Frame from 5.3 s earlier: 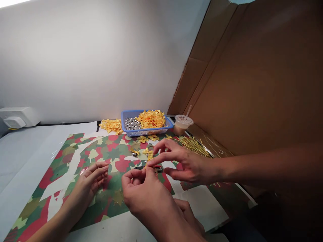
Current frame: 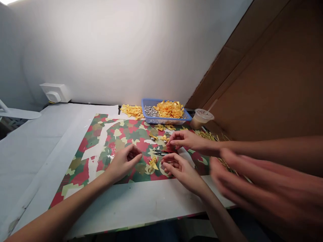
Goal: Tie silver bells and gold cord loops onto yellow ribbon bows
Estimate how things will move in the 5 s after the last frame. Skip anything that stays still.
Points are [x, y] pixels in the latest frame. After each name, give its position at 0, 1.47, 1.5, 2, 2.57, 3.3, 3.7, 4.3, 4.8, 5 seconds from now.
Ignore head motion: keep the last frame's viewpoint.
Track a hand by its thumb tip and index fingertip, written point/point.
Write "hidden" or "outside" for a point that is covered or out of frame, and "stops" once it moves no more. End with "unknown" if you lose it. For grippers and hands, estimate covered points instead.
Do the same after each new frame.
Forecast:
yellow ribbon bow with silver bell and gold cord: [153, 164] [143, 168] [143, 168] [144, 161] [148, 157] [144, 162] [145, 160] [145, 159] stops
red-handled thread snips: [164, 153] [164, 153] [164, 153] [164, 153] [164, 153] [164, 153] [164, 153] [165, 155] [176, 162] [177, 159]
left hand: [143, 154]/[141, 157] [144, 163]/[144, 164] [144, 163]/[144, 163] [144, 161]/[145, 154] [145, 161]/[153, 164] [141, 160]/[151, 158] [142, 160]/[150, 156] [142, 161]/[149, 154] [142, 161]/[149, 154] [139, 158]/[148, 153]
right hand: [163, 162]/[162, 160] [147, 150]/[143, 148] [147, 150]/[144, 148] [149, 149]/[146, 147] [151, 150]/[148, 145] [143, 162]/[145, 162] [147, 163]/[144, 158] [167, 157]/[169, 158] [182, 166]/[183, 165] [180, 165]/[183, 165]

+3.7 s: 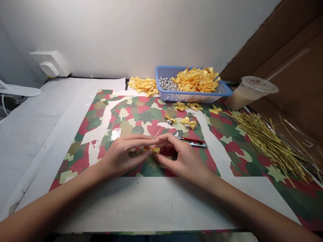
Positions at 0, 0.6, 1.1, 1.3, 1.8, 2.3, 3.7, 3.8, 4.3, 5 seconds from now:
yellow ribbon bow with silver bell and gold cord: [153, 149] [154, 147] [154, 145] [154, 144] [154, 149] [155, 151] [156, 154] [156, 154] [157, 156] [159, 157]
red-handled thread snips: [191, 142] [185, 144] [199, 152] [200, 148] [183, 136] [169, 146] [168, 147] [167, 148] [166, 151] [168, 151]
left hand: [150, 149]/[162, 144] [150, 150]/[160, 142] [150, 150]/[160, 142] [146, 146]/[158, 140] [143, 145]/[159, 142] [144, 146]/[160, 144] [145, 148]/[161, 148] [145, 148]/[160, 147] [148, 151]/[162, 147] [150, 150]/[164, 146]
right hand: [157, 153]/[153, 146] [185, 146]/[187, 146] [205, 157]/[206, 155] [202, 155]/[206, 155] [186, 138]/[185, 143] [173, 147]/[166, 150] [167, 153]/[163, 153] [166, 153]/[163, 154] [171, 156]/[165, 155] [172, 156]/[169, 157]

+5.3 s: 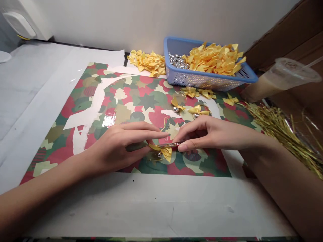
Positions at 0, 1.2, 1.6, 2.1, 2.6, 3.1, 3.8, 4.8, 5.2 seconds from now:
yellow ribbon bow with silver bell and gold cord: [161, 151] [161, 152] [162, 152] [161, 153] [159, 156] [160, 150] [131, 129] [151, 117] [154, 122]
red-handled thread snips: [174, 145] [174, 145] [174, 145] [174, 145] [195, 135] [193, 131] [214, 139] stops
left hand: [151, 142]/[169, 140] [150, 143]/[170, 140] [151, 144]/[172, 140] [150, 143]/[172, 140] [147, 144]/[169, 137] [140, 149]/[157, 150] [120, 127]/[129, 114] [142, 122]/[138, 124] [132, 123]/[121, 122]
right hand: [178, 151]/[171, 151] [178, 151]/[170, 150] [177, 151]/[170, 150] [177, 150]/[169, 150] [193, 139]/[191, 137] [188, 133]/[183, 136] [140, 137]/[146, 134] [163, 127]/[165, 139] [161, 132]/[158, 145]

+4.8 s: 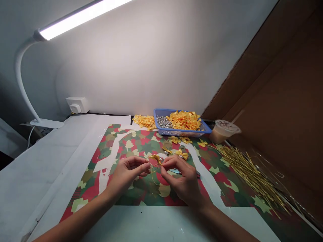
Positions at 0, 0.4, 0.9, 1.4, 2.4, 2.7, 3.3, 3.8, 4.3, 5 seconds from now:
yellow ribbon bow with silver bell and gold cord: [156, 160] [158, 163] [155, 164] [147, 171] [156, 169] [154, 169] [152, 169] stops
left hand: [152, 163]/[149, 164] [146, 164]/[141, 163] [152, 166]/[149, 170] [151, 158]/[148, 165] [154, 173]/[153, 175] [155, 170]/[153, 178] [153, 167]/[152, 176] [153, 167]/[150, 176] stops
right hand: [163, 166]/[165, 173] [163, 169]/[161, 177] [161, 170]/[159, 177] [156, 168]/[154, 167] [151, 177]/[161, 173] [149, 178]/[157, 173] [151, 176]/[154, 172] [151, 175]/[154, 170] [152, 172]/[155, 170] [154, 173]/[155, 170]

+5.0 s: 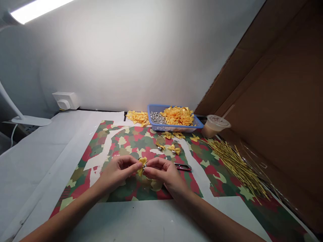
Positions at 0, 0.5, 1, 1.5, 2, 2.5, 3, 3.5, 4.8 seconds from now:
left hand: [144, 163]/[141, 171] [144, 166]/[139, 172] [140, 168]/[139, 175] [141, 169]/[140, 172] [141, 171]/[141, 172] [141, 171]/[142, 174] [145, 166]/[144, 169] [146, 165]/[146, 168] [139, 161]/[142, 166]

